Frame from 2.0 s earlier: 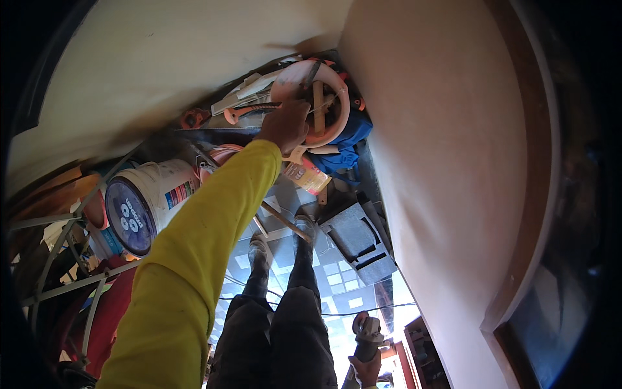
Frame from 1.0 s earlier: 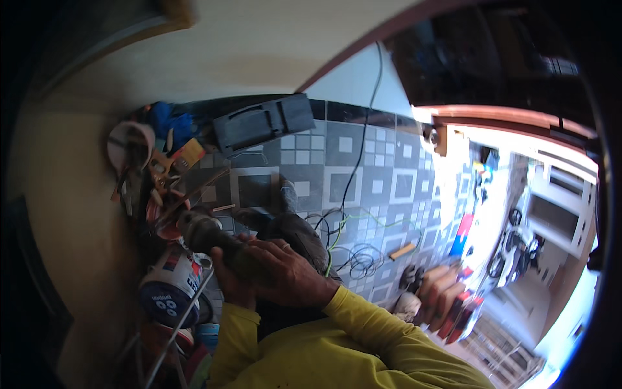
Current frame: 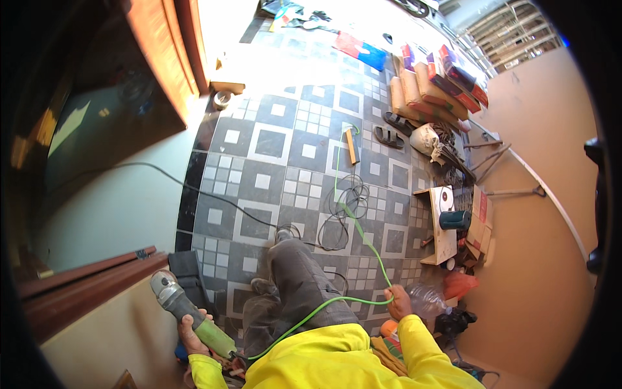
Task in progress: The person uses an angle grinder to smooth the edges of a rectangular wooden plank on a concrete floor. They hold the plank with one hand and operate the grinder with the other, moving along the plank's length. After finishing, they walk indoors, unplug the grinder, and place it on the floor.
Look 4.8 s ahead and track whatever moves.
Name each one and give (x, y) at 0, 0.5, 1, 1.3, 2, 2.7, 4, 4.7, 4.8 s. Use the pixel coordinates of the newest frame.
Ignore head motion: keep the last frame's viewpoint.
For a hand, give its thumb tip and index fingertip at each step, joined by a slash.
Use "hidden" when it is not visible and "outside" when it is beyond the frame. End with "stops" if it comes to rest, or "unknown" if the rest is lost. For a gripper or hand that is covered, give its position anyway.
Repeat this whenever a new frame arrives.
green angle grinder with cord: (190, 313) (234, 200) (274, 150) (275, 147) (278, 146) (278, 146) (287, 146) (214, 97) (190, 104)
cream and black power strip: (352, 146) (352, 146) (352, 146) (351, 147) (344, 148) (331, 138) (343, 148) stops
left hand: (186, 316)/(192, 309) (237, 194)/(234, 201) (284, 152)/(268, 152) (282, 153)/(268, 148) (285, 154)/(274, 142) (342, 152)/(332, 150) (293, 144)/(288, 145) (223, 101)/(221, 93) (197, 109)/(194, 93)
right hand: (386, 293)/(387, 291) (377, 283)/(371, 276) (361, 164)/(366, 164) (359, 163)/(363, 161) (343, 167)/(350, 162) (343, 161)/(344, 156) (321, 168)/(327, 158) (354, 177)/(351, 171) (371, 140)/(368, 131)

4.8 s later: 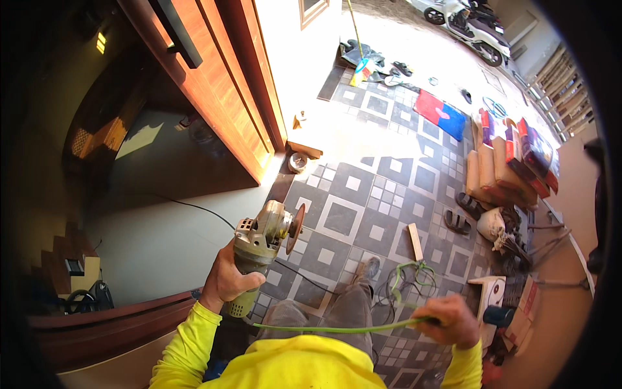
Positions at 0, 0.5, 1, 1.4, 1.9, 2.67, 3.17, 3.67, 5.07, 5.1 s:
green angle grinder with cord: (256, 257) (263, 315) (117, 251) (151, 331) (241, 336) (175, 322) (165, 299) (125, 293) (216, 177) (217, 177)
left hand: (262, 276)/(260, 242) (271, 358)/(265, 289) (81, 301)/(85, 209) (127, 368)/(153, 289) outside/(254, 295) (142, 332)/(184, 300) (145, 330)/(171, 278) (114, 306)/(112, 287) (217, 178)/(222, 182) (218, 177)/(224, 181)
right hand: (414, 328)/(415, 321) (344, 256)/(332, 247) (342, 319)/(327, 306) (415, 280)/(434, 262) (358, 190)/(346, 180) (282, 249)/(293, 219) (221, 212)/(222, 207) (187, 268)/(180, 261) (201, 186)/(216, 185) (204, 186)/(219, 185)

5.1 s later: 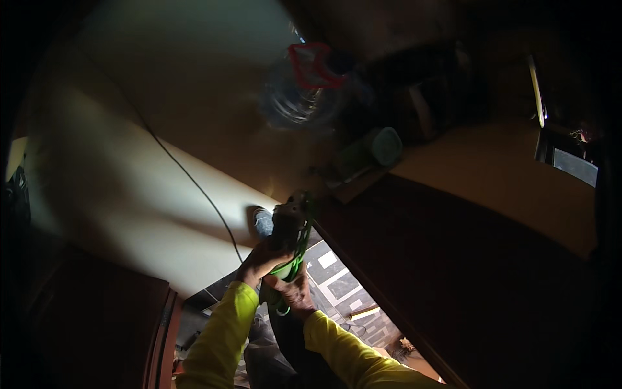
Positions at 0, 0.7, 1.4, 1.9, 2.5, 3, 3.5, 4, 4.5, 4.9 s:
green angle grinder with cord: (287, 243) (210, 296) (232, 294) (223, 289) (270, 225) (342, 182) (356, 167) (360, 168) (361, 164) (360, 161)
container with teal lid: (385, 146) (385, 146) (338, 123) (341, 116) stops
left hand: (292, 254)/(289, 241) (211, 295)/(207, 288) (235, 296)/(232, 289) (228, 291)/(223, 285) (278, 233)/(271, 216) (345, 185)/(341, 161) (263, 241)/(261, 222) (241, 303)/(234, 290) (236, 318)/(232, 307) (248, 328)/(244, 319)
right hand: (271, 280)/(282, 258) (377, 159)/(374, 162) (350, 131)/(350, 132) (350, 125)/(357, 122) (342, 180)/(334, 180) (346, 175)/(348, 172) (365, 150)/(383, 154) (337, 171)/(363, 156) (347, 155)/(367, 138) (311, 194)/(308, 188)

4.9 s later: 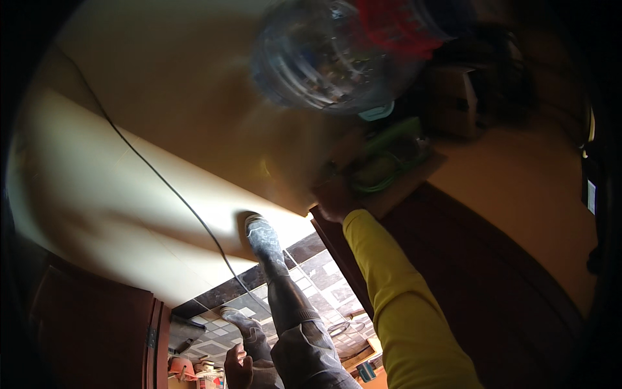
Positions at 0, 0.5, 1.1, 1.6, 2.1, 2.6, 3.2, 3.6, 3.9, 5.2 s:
left hand: (245, 358)/(239, 346) (255, 374)/(245, 364) outside (358, 374)/(361, 369) outside outside outside outside outside outside
right hand: (321, 201)/(318, 192) (315, 201)/(311, 188) (351, 356)/(348, 348) (277, 376)/(274, 364) outside (201, 387)/(194, 378) (187, 378)/(186, 379) (183, 369)/(177, 374) (179, 368)/(174, 369) (176, 375)/(175, 376)

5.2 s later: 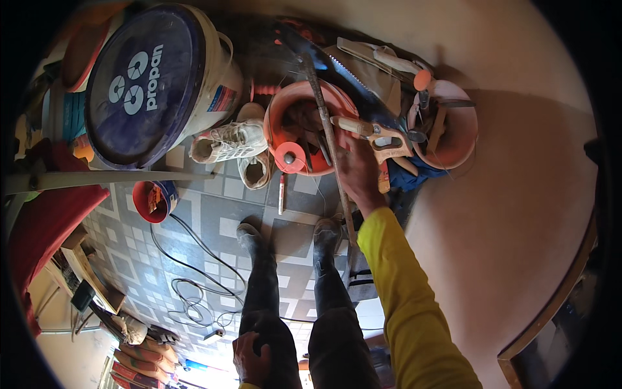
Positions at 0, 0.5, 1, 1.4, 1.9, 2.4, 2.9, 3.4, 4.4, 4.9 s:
pink bucket of hand tools: (443, 124) (443, 124) (443, 124) (443, 124) (443, 124) (443, 124) (443, 124) (457, 136) (382, 290) (282, 253)
hand saw with wooden handle: (367, 109) (367, 109) (367, 109) (367, 109) (367, 109) (367, 109) (367, 109) (367, 109) (367, 109) (352, 106)
chisel with orange hand guard: (290, 157) (289, 156) (317, 169) (311, 149) (295, 136) stops
red and white marker: (282, 194) (282, 194) (282, 194) (282, 194) (282, 194) (303, 169) hidden hidden hidden hidden
left hand: (265, 347)/(257, 336) (266, 349)/(257, 338) (266, 349)/(257, 338) (263, 350)/(254, 339) (256, 354)/(249, 341) (252, 349)/(246, 338) (254, 346)/(248, 335) (265, 341)/(256, 332) (389, 319)/(402, 322) (261, 321)/(273, 332)
right hand: (344, 154)/(345, 138) (282, 179)/(289, 143) (308, 183)/(334, 159) (300, 168)/(323, 138) (277, 203)/(291, 197) (302, 189)/(306, 184) (447, 190)/(440, 182) (519, 140)/(514, 139) (398, 359)/(397, 335) (386, 147)/(396, 135)

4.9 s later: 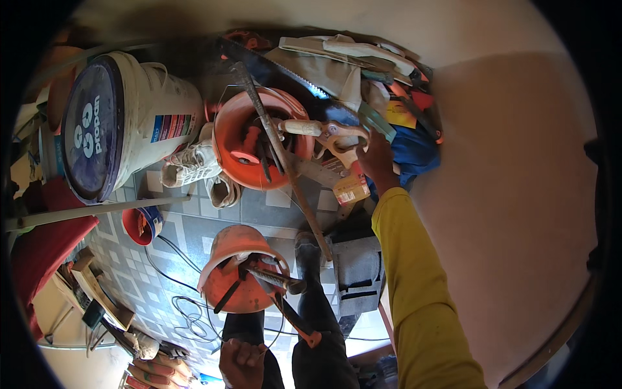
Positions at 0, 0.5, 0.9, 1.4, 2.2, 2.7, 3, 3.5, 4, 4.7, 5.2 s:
pink bucket of hand tools: (244, 272) (253, 280) (252, 282) (259, 277) (262, 277) (388, 216) (446, 127) (442, 88) stops
hand saw with wooden handle: (313, 107) (354, 106) (386, 56) (339, 44) (339, 44) (339, 44) (339, 44) (339, 44) (339, 44) (339, 44) hidden
left hand: (222, 339)/(233, 351) (235, 336)/(236, 352) (237, 338)/(238, 355) (242, 335)/(243, 351) (225, 349)/(241, 338) (226, 364)/(229, 346) (210, 368)/(211, 361) (224, 370)/(224, 363) (235, 381)/(233, 374) outside/(230, 384) outside
right hand: (358, 146)/(369, 131) (424, 138)/(424, 126) (451, 97)/(449, 82) (444, 46)/(458, 36) (285, 363)/(283, 352) (439, 246)/(436, 249) (484, 140)/(487, 141) (467, 100)/(483, 74) (464, 92)/(476, 69) unknown

